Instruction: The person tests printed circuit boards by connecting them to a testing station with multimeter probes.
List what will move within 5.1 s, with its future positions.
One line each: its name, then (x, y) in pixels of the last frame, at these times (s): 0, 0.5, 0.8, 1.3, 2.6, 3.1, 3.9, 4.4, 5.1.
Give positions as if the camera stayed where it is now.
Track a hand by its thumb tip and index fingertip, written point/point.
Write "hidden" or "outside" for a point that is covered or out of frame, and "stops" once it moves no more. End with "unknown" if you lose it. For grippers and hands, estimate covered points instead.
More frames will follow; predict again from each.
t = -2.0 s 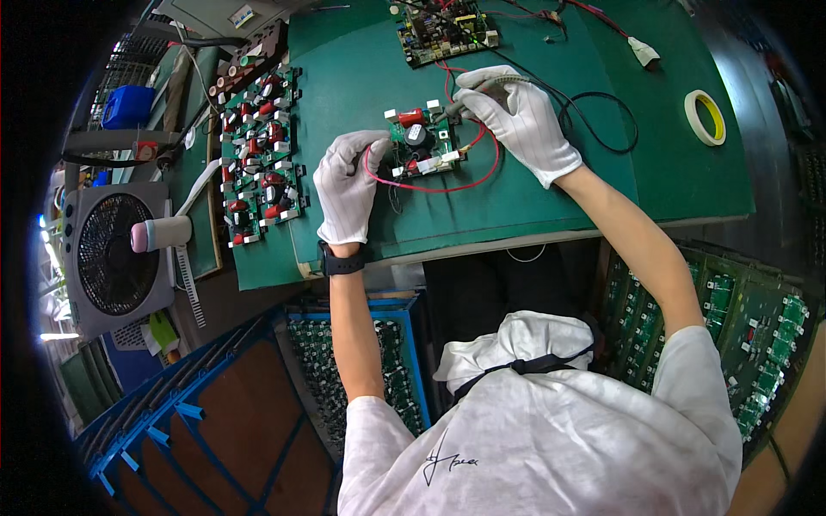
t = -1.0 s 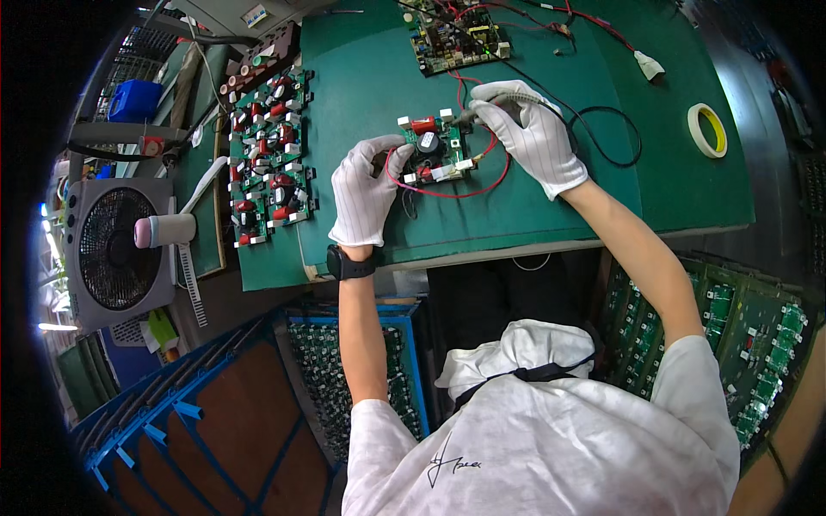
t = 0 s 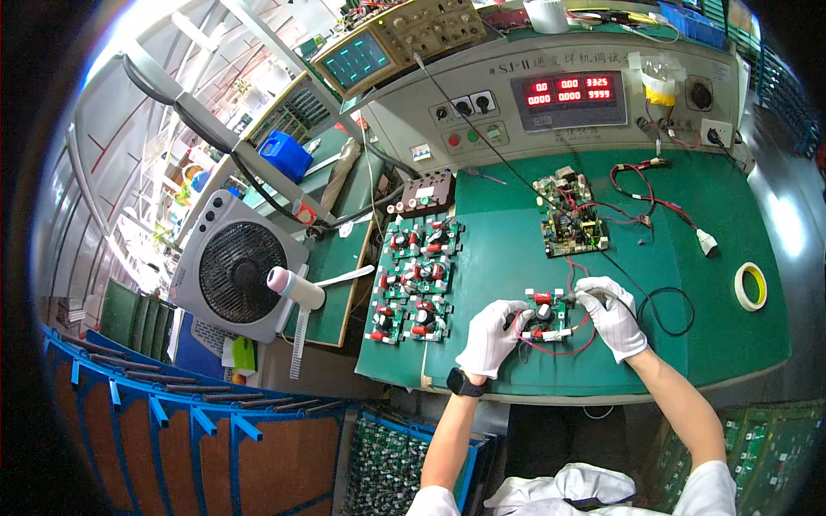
gray test probe with black cable: (587, 294) (593, 288) (587, 295) (585, 293) (584, 302) (585, 301) (586, 305) (593, 281) (545, 283)
right hand: (580, 298)/(580, 287) (585, 293)/(589, 280) (580, 299)/(580, 281) (572, 304)/(568, 287) (575, 312)/(572, 296) (575, 311)/(573, 296) (579, 312)/(577, 296) (597, 277)/(593, 260) (536, 297)/(532, 284)

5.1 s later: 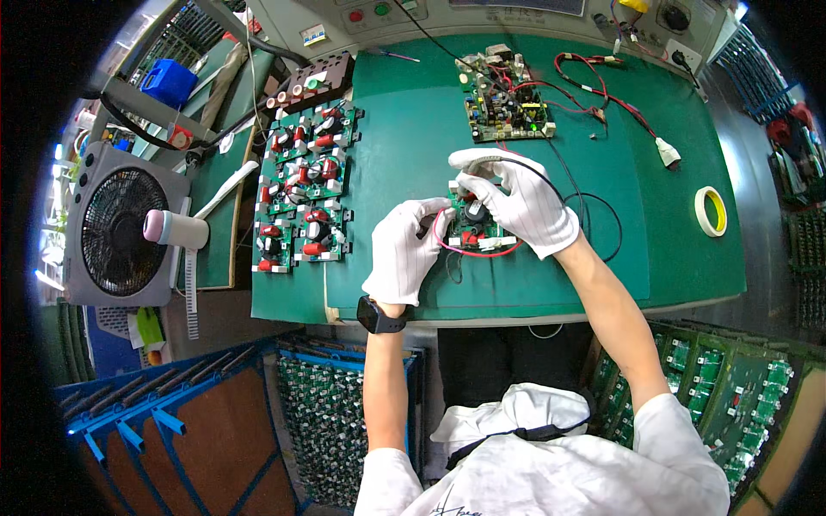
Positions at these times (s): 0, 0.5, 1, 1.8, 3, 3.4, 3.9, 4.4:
gray test probe with black cable: (475, 168) (472, 164) (471, 168) (490, 182) (471, 187) stops
left hand: (447, 215)/(443, 203) (444, 209)/(442, 202) (444, 210)/(441, 200) (429, 216)/(439, 201) (430, 219)/(436, 200) (430, 219)/(435, 203) (430, 220)/(436, 202) (443, 216)/(437, 202)
right hand: (464, 186)/(457, 169) (464, 183)/(458, 167) (459, 187)/(452, 165) (470, 180)/(457, 165) (457, 210)/(448, 194) stops

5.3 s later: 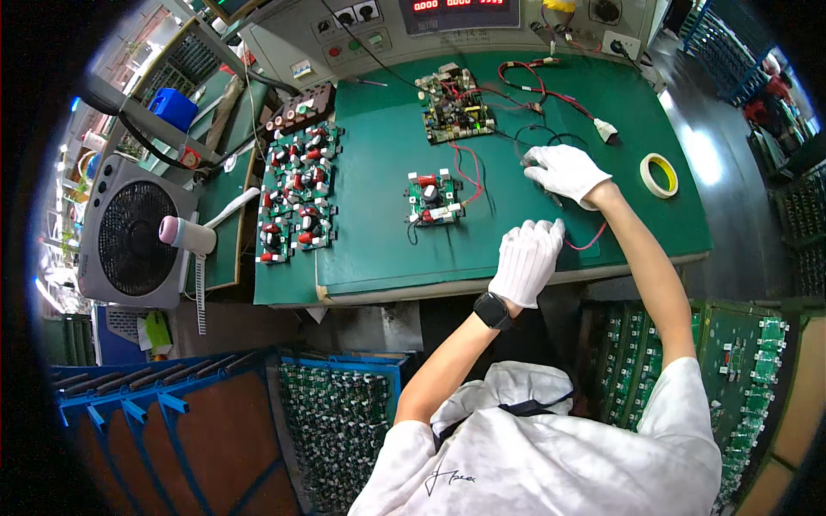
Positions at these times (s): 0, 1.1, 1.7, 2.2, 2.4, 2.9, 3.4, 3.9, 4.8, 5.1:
green circuit board with red capacitors: (432, 197) (431, 195) (430, 194) (432, 197) (435, 196) (440, 197) (368, 138) (374, 123) stops
red test lead with clip: (591, 244) (604, 206) stops
white connector with red wires: (456, 208) (444, 215) (453, 213) (484, 204) (479, 216) stops
left hand: (548, 238)/(553, 226) (437, 223)/(436, 206) (445, 221)/(444, 205) (433, 223)/(430, 207) (424, 210)/(415, 197) (440, 197)/(420, 200) (369, 139)/(347, 142) (371, 120)/(353, 122) (411, 153)/(397, 149) (410, 155)/(400, 150)
right hand: (529, 172)/(533, 164) (451, 218)/(448, 207) (465, 215)/(459, 203) (491, 209)/(486, 199) (499, 230)/(486, 201) (475, 260)/(467, 238) (472, 264)/(469, 242) (472, 268)/(469, 244) (728, 349)/(756, 343) (722, 357)/(752, 351)

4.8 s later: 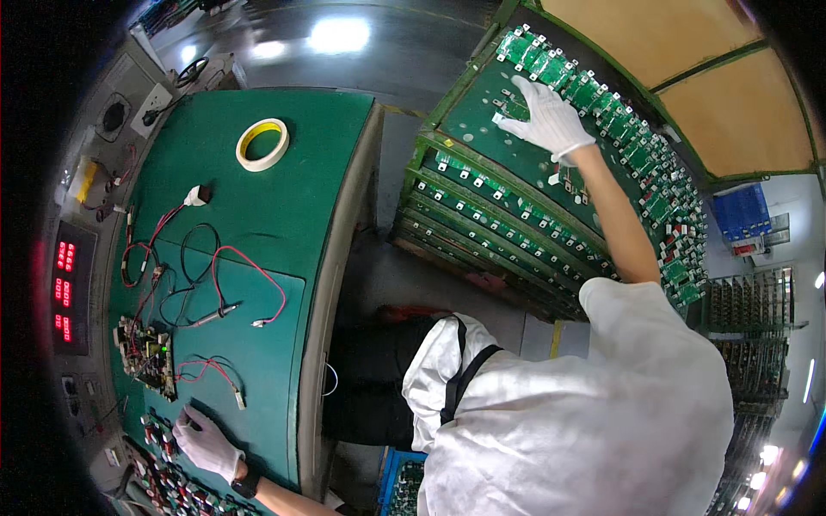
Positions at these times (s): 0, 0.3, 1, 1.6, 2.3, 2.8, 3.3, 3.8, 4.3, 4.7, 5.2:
green circuit board with red capacitors: (516, 108) (515, 110) (429, 109) (304, 381) (289, 416) (227, 428) (228, 431) (221, 426) (226, 428) (232, 424) (234, 424)
white connector with red wires: (240, 400) (240, 400) (240, 400) (240, 400) (240, 400) (240, 400) (240, 400) (237, 396) (216, 397) (223, 412) (226, 414)
left hand: (186, 408)/(183, 415) (188, 408)/(184, 413) (219, 378)/(192, 371) (327, 412)/(232, 374) (314, 433)/(225, 414) (251, 431)/(188, 430) (249, 439)/(196, 434) (230, 416)/(222, 428) (242, 426)/(230, 428) (252, 429)/(243, 431) (254, 428)/(245, 432)
right hand: (499, 119)/(514, 78) (506, 125)/(522, 82) (461, 81)/(409, 96) (268, 328)/(280, 359) (235, 371)/(284, 412) (262, 372)/(291, 378) (282, 382)/(265, 375) (243, 383)/(233, 377) (220, 376)/(213, 375) (221, 390)/(217, 388) (228, 391)/(225, 390)

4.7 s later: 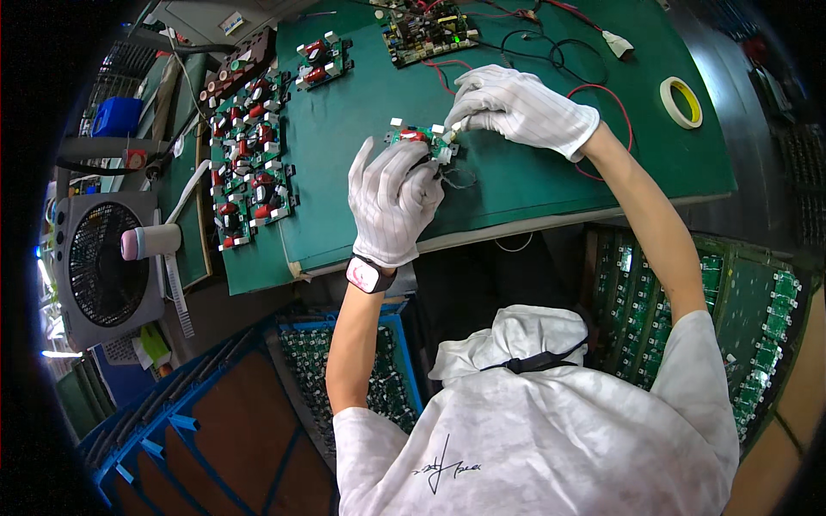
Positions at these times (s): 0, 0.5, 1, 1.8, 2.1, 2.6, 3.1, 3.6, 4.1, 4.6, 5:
green circuit board with red capacitors: (419, 148) (421, 150) (422, 152) (422, 150) (419, 147) (419, 147) (437, 151) (452, 149) (444, 151) stops
gray test probe with black cable: (539, 93) (539, 93) (539, 93) (539, 93) (539, 93) (539, 93) (539, 93) (522, 85) (555, 81) (623, 126) (662, 151)
red test lead with clip: (623, 110) (623, 110) (623, 110) (623, 110) (623, 110) (623, 110) (623, 110) (623, 110) (623, 110) (613, 186) (527, 229)
white connector with red wires: (450, 135) (451, 141) (453, 147) (450, 151) (445, 154) (443, 143) (498, 126) stops
left hand: (424, 175)/(430, 167) (426, 176)/(432, 171) (427, 179)/(433, 174) (435, 176)/(433, 159) (437, 178)/(443, 156) (439, 163)/(440, 149) (469, 188)/(449, 151) (467, 141)/(447, 89) (553, 219)/(559, 184) (569, 219)/(563, 214) (427, 169)/(426, 150)
right hand: (465, 125)/(457, 118) (464, 133)/(457, 127) (471, 138)/(457, 131) (469, 136)/(457, 134) (461, 143)/(451, 137) (458, 130)/(445, 118) (519, 89)/(542, 83) (518, 91)/(537, 82) (543, 81)/(541, 83) (629, 101)/(597, 93) (704, 134)/(654, 99)

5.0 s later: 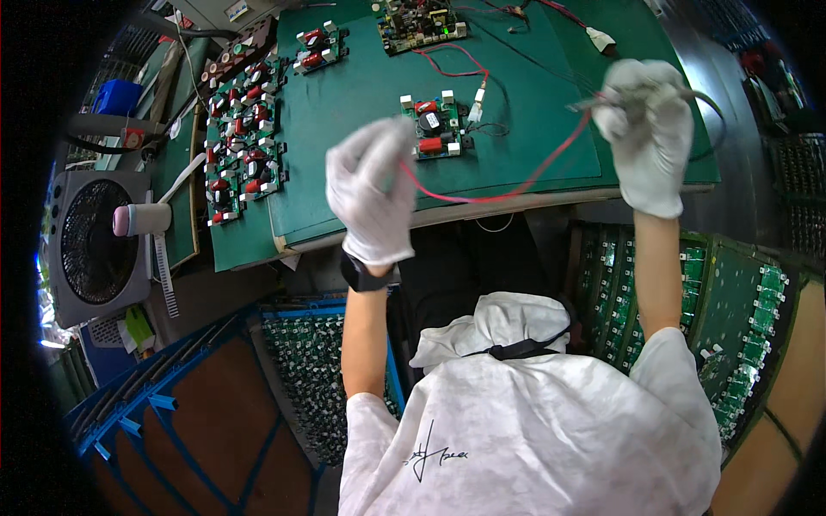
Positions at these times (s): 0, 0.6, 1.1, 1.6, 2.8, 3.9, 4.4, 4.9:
gray test probe with black cable: (619, 99) (408, 56) (427, 70) (422, 81) (424, 64) (417, 107) (422, 109) (425, 110)
red test lead with clip: (506, 196) (395, 161) (416, 157) (406, 149) (400, 145) (398, 151) (404, 143) (407, 144)
left hand: (414, 143)/(413, 122) (385, 129)/(380, 121) (402, 132)/(396, 124) (404, 130)/(400, 124) (386, 137)/(398, 125) (383, 149)/(397, 131) (391, 142)/(402, 125) (393, 144)/(404, 126)
right hand: (671, 102)/(625, 74) (402, 61)/(398, 56) (416, 76)/(418, 72) (412, 94)/(423, 89) (414, 75)/(415, 70) (409, 131)/(413, 121) (419, 128)/(421, 124) (421, 129)/(424, 125)

